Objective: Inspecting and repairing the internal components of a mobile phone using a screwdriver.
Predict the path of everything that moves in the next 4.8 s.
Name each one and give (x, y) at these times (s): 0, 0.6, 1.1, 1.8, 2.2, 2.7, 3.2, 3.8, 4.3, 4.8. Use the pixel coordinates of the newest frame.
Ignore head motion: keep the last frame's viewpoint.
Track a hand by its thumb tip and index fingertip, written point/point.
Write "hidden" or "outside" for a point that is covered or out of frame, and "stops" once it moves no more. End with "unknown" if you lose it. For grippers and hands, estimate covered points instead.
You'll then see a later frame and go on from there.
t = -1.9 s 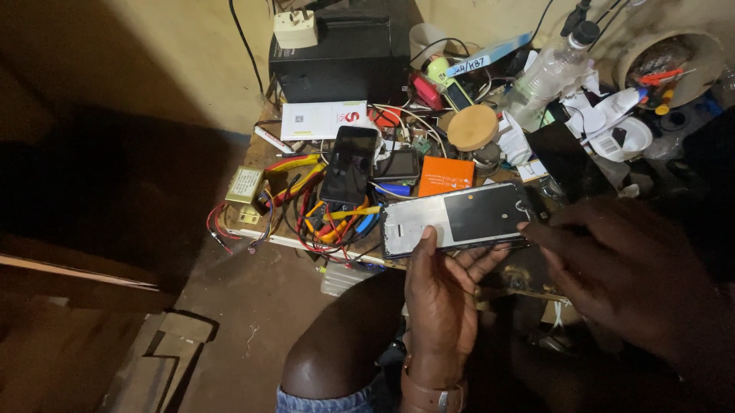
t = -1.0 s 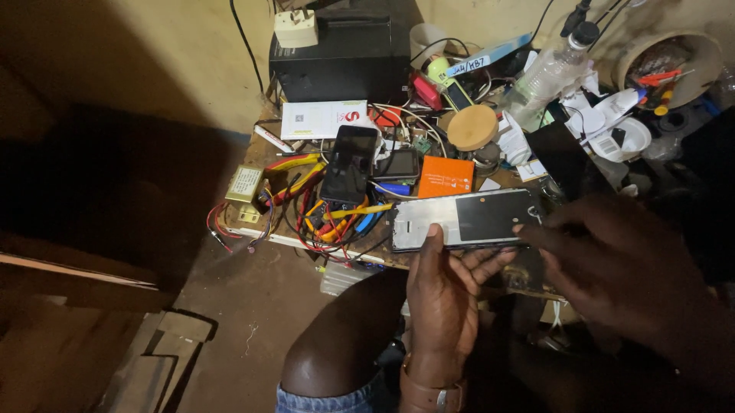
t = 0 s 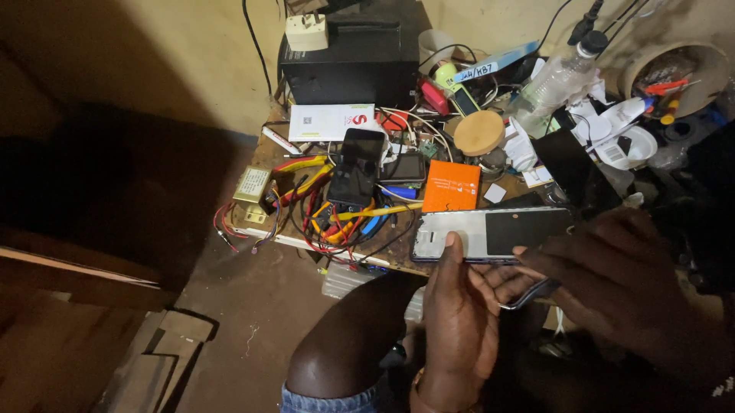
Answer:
opened smartphone with patterned back: (494, 235) (466, 222) (464, 222) (470, 228) (472, 229) (473, 233) (468, 224) (459, 224) stops
left hand: (453, 237)/(490, 229) (466, 242)/(456, 216) (482, 247)/(459, 214) (482, 254)/(474, 238) (486, 256)/(480, 248) (489, 254)/(489, 240) (483, 257)/(470, 214) (478, 250)/(464, 208) (478, 250)/(457, 207) (475, 253)/(453, 204)
right hand: (545, 278)/(520, 257) (572, 260)/(555, 243) (570, 245)/(545, 229) (556, 260)/(533, 240) (551, 268)/(532, 251) (559, 262)/(532, 239) (560, 270)/(539, 247) (548, 272)/(524, 251) (541, 276)/(520, 252) (537, 274)/(516, 250)

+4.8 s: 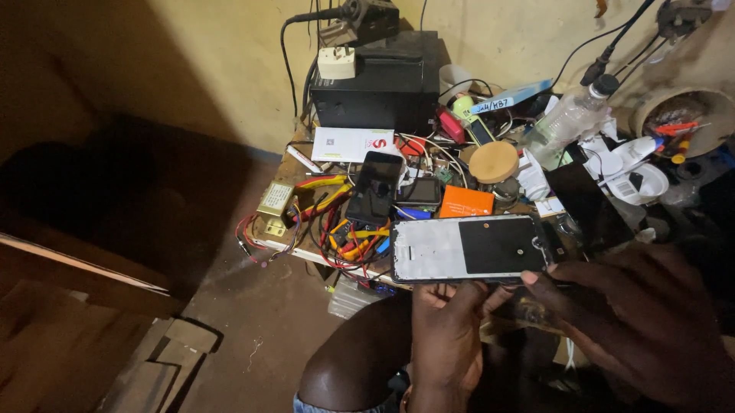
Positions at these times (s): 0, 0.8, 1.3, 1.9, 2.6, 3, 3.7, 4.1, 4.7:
left hand: (490, 278)/(469, 229) (494, 282)/(481, 242) (495, 283)/(491, 252) (497, 283)/(483, 241) (492, 278)/(481, 241) (492, 283)/(480, 247) (493, 284)/(475, 240) (496, 282)/(479, 246) (492, 283)/(480, 243)
right hand: (550, 302)/(530, 277) (551, 295)/(538, 277) (566, 300)/(537, 277) (557, 314)/(536, 281) (565, 307)/(544, 277) (539, 302)/(540, 271) (557, 298)/(561, 278) (543, 291)/(546, 277) (550, 293)/(551, 271)

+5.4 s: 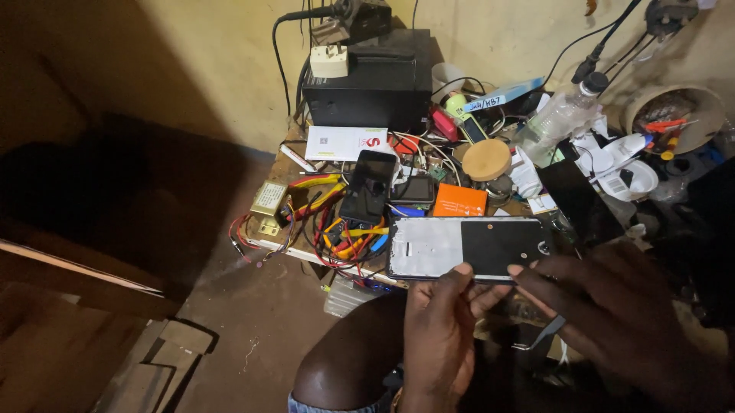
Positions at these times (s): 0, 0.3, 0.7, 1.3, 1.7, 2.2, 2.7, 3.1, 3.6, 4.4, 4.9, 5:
opened smartphone with patterned back: (471, 249) (477, 252) (477, 253) (497, 255) (512, 265) (505, 267) (509, 256) (511, 250) (516, 259) (515, 265) (519, 247) (519, 248)
curved metal tweezers: (550, 329) (557, 340) (556, 335) (569, 328) (570, 329) (604, 315) hidden hidden hidden (566, 266) hidden hidden
left hand: (468, 264)/(473, 243) (473, 268)/(471, 258) (472, 268)/(474, 262) (450, 261)/(493, 306) (466, 267)/(493, 313) (436, 250)/(443, 281) (461, 246)/(442, 221) (478, 249)/(452, 221) (480, 254)/(475, 254) (491, 259)/(488, 259) (482, 254)/(481, 252) (483, 251)/(481, 246)
right hand: (541, 301)/(518, 273) (560, 311)/(528, 284) (548, 310)/(522, 282) (561, 309)/(541, 272) (559, 307)/(536, 282) (557, 295)/(554, 276) (546, 244)/(555, 251) (539, 248)/(538, 239) (548, 243)/(536, 242) (538, 255)/(528, 248) (589, 226)/(556, 216) (618, 233)/(572, 227)

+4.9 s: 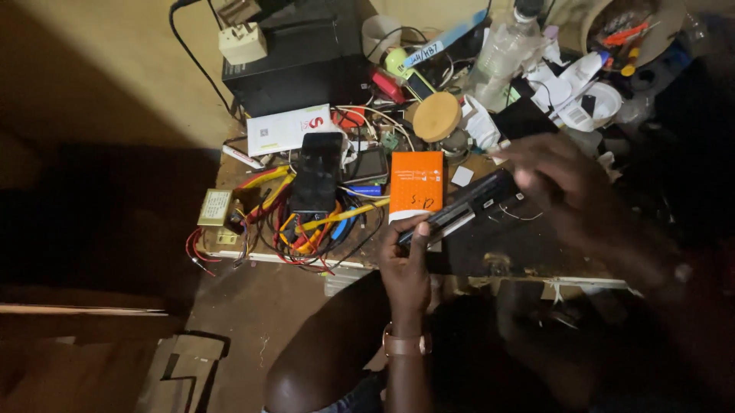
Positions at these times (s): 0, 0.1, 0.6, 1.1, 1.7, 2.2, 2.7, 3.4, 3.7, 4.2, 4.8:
opened smartphone with patterned back: (462, 210) (460, 211) (463, 210) (471, 206) (489, 235) (492, 255) (486, 244) (441, 226) (451, 224) (459, 228) (463, 231)
left hand: (424, 225)/(425, 222) (423, 223)/(423, 217) (408, 218)/(413, 210) (413, 224)/(417, 215) (457, 263)/(459, 242) (478, 282)/(472, 270) (461, 274)/(445, 259) (432, 248)/(427, 239) (438, 249)/(432, 234) (448, 255)/(442, 246) (451, 258)/(448, 249)
right hand: (519, 178)/(491, 170) (543, 182)/(505, 180) (623, 247)/(587, 256) (562, 236)/(554, 269) (564, 196)/(545, 184) (548, 206)/(541, 196) (578, 203)/(558, 200) (566, 223)/(522, 173) (523, 266)/(496, 240) (509, 264)/(485, 242) (513, 261)/(486, 247)

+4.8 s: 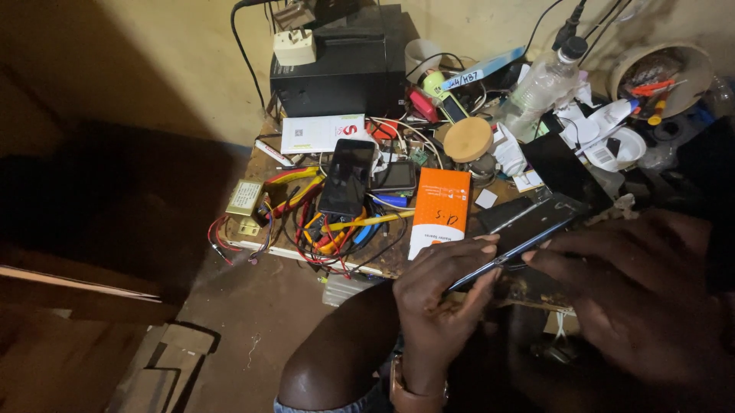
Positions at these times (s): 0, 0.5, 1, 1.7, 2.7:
opened smartphone with patterned back: (514, 241) (510, 246) (514, 254) (515, 266) (465, 235)
left hand: (498, 265)/(498, 256) (488, 268)/(489, 259) (492, 267)/(487, 256) (479, 262)/(480, 256) (430, 235)/(436, 233)
right hand: (555, 277)/(532, 260) (562, 273)/(534, 262) (552, 256)/(534, 252) (555, 253)/(528, 253) (607, 235)/(598, 236)

